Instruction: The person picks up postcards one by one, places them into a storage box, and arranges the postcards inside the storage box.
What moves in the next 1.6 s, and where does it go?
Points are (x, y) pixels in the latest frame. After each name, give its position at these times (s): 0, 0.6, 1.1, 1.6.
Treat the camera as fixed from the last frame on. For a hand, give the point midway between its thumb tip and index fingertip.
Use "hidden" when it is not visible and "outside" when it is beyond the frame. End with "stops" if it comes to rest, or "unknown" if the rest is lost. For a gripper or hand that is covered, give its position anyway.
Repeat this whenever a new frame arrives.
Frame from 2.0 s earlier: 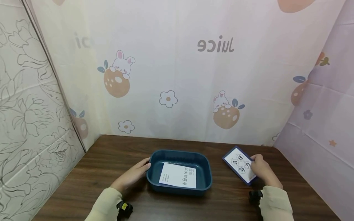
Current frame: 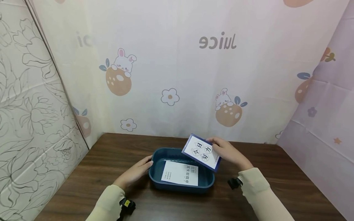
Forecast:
blue-bordered postcard: (202, 153) (190, 158) (183, 164) hidden
right hand: (215, 144) (200, 148) (193, 153) unknown

